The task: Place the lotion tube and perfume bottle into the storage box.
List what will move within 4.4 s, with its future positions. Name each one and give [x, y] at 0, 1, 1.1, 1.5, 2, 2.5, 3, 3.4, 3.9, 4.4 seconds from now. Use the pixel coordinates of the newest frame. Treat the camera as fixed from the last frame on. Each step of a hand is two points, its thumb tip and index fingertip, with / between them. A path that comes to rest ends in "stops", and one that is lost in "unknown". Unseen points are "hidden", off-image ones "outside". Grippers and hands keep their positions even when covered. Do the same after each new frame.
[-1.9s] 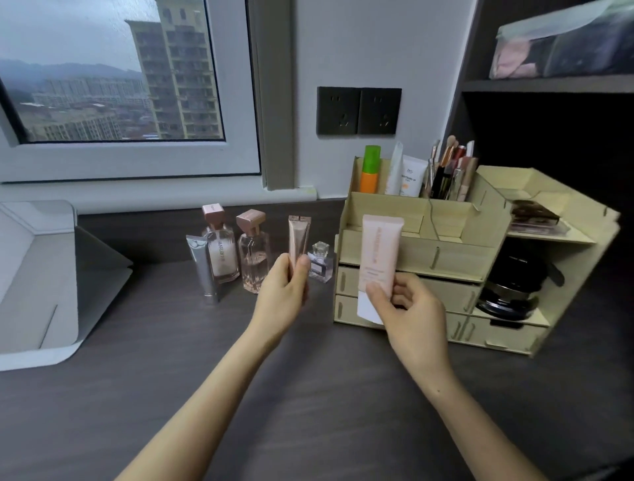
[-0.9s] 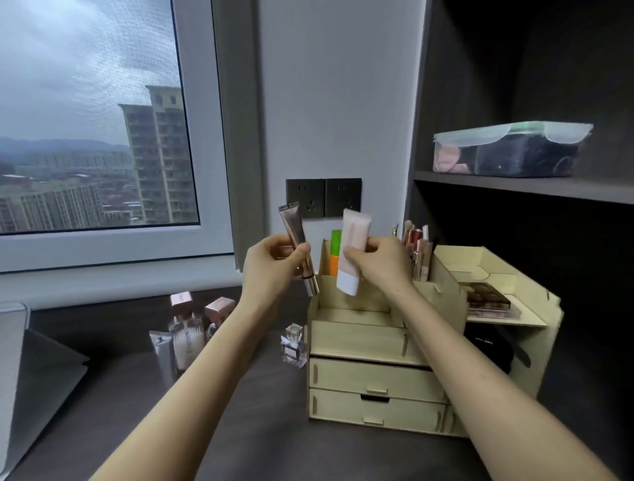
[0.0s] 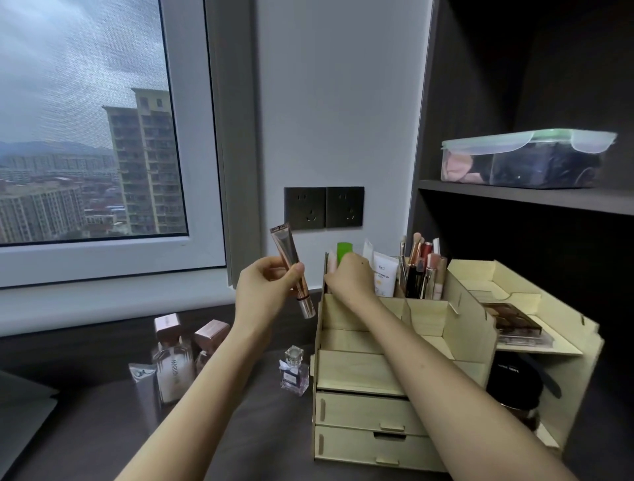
slim rose-gold tube: [293, 270] [313, 251] [314, 249] [301, 249] [298, 250] [362, 245] [350, 263] [345, 273] stops
orange bottle with green cap: [344, 258] [351, 272] stops
left hand: [301, 263]/[295, 264] [322, 241]/[314, 245] [324, 239]/[316, 241] [310, 238]/[302, 242] [308, 240]/[299, 244] [368, 241]/[369, 233] [293, 258]/[299, 257] [243, 280]/[250, 277] [125, 355]/[132, 334] [168, 395]/[157, 397]
right hand: [333, 265]/[337, 269] [339, 252]/[346, 240] [340, 252]/[346, 239] [321, 251]/[345, 253] [328, 243]/[343, 252] [355, 209]/[354, 217] [351, 234]/[350, 243] [352, 235]/[342, 231] [201, 383]/[236, 343] [201, 376]/[219, 335]

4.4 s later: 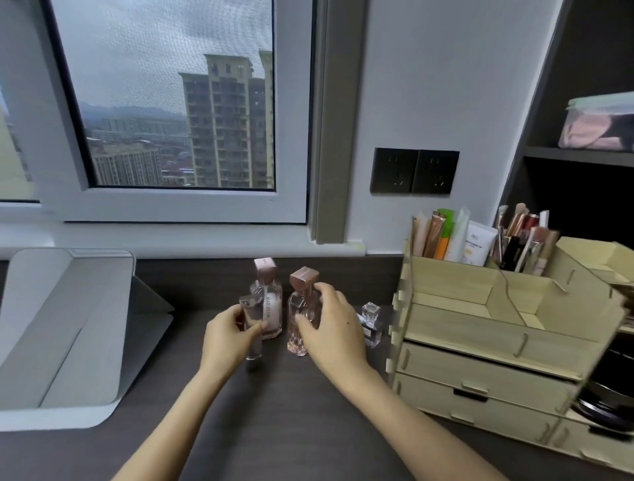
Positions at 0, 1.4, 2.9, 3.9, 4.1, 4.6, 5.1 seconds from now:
silver tube: [253, 325] [447, 237] [457, 232] stops
small square perfume bottle with bow: [369, 326] [369, 326] [359, 322] [578, 240] stops
left hand: [266, 324]/[259, 323] [310, 287]/[316, 286] [340, 310]/[343, 297] [382, 285]/[391, 282] [388, 290]/[397, 288] [389, 291]/[397, 289] [319, 315]/[327, 314]
right hand: [299, 311]/[313, 279] [458, 200]/[453, 197] [351, 326]/[354, 279] [584, 252]/[562, 219] [590, 253]/[559, 220] [597, 248]/[561, 206] [421, 267]/[396, 232]

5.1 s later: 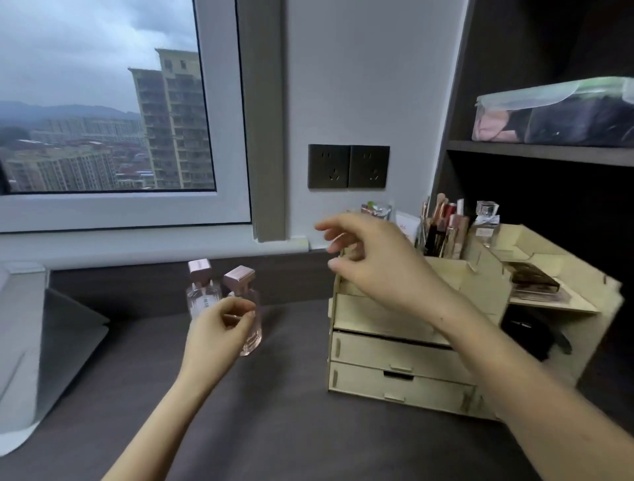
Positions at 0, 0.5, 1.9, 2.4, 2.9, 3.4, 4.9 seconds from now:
pink perfume bottle with white label: [203, 294] [203, 304] [360, 233] [360, 251] [360, 251] [358, 248] [363, 236]
ribbed clear pink perfume bottle: [244, 310] [242, 312] [404, 247] [391, 256] [394, 256] [391, 255] [361, 253]
left hand: [250, 313]/[257, 312] [205, 310]/[184, 288] [372, 226]/[351, 216] [372, 246]/[360, 233] [359, 243]/[352, 224] [343, 258]/[334, 249] [343, 277]/[362, 268]
right hand: [332, 257]/[308, 226] [233, 317]/[265, 284] [382, 239]/[421, 227] [369, 246]/[415, 237] [377, 270]/[401, 246] [376, 265]/[399, 249] [366, 276]/[375, 229]

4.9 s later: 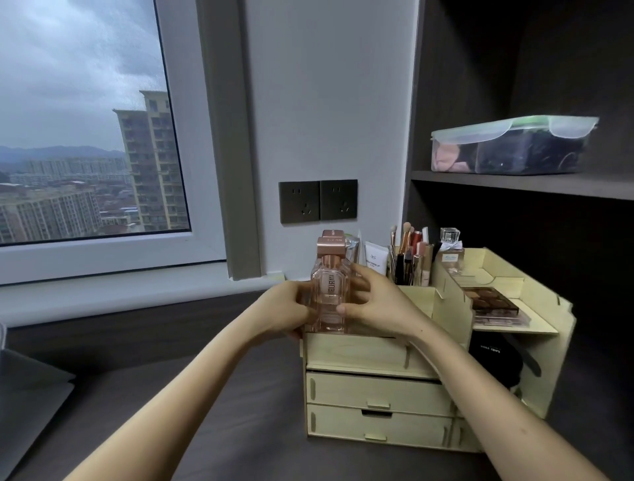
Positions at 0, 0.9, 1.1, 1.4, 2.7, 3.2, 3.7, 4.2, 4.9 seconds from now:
left hand: [314, 313]/[332, 303] [301, 250]/[308, 247] [313, 243]/[321, 242] [316, 240]/[323, 242] [282, 217]/[290, 210] [289, 223]/[298, 216] [283, 227]/[294, 221] [294, 233]/[305, 228] [290, 239]/[302, 235]
right hand: [338, 310]/[345, 262] [363, 229]/[370, 233] [343, 213]/[355, 220] [340, 234]/[351, 231] [410, 250]/[410, 245] [408, 255]/[413, 253] [436, 234]/[436, 236] [417, 235]/[414, 238] [401, 243]/[401, 243]

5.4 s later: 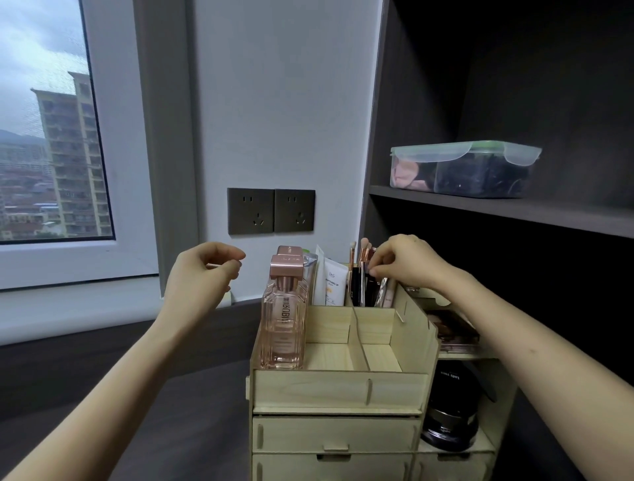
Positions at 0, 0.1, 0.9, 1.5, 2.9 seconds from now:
wooden cosmetics storage box: [380, 379] [380, 379] [380, 379] [381, 384] [373, 334]
left hand: [234, 262]/[247, 256] [233, 261]/[247, 257] [228, 275]/[242, 270] [263, 408]/[272, 380] [318, 377]/[296, 344]
right hand: [369, 272]/[366, 270] [373, 267]/[373, 261] [414, 246]/[410, 244] [413, 395]/[420, 397] [411, 342]/[411, 330]

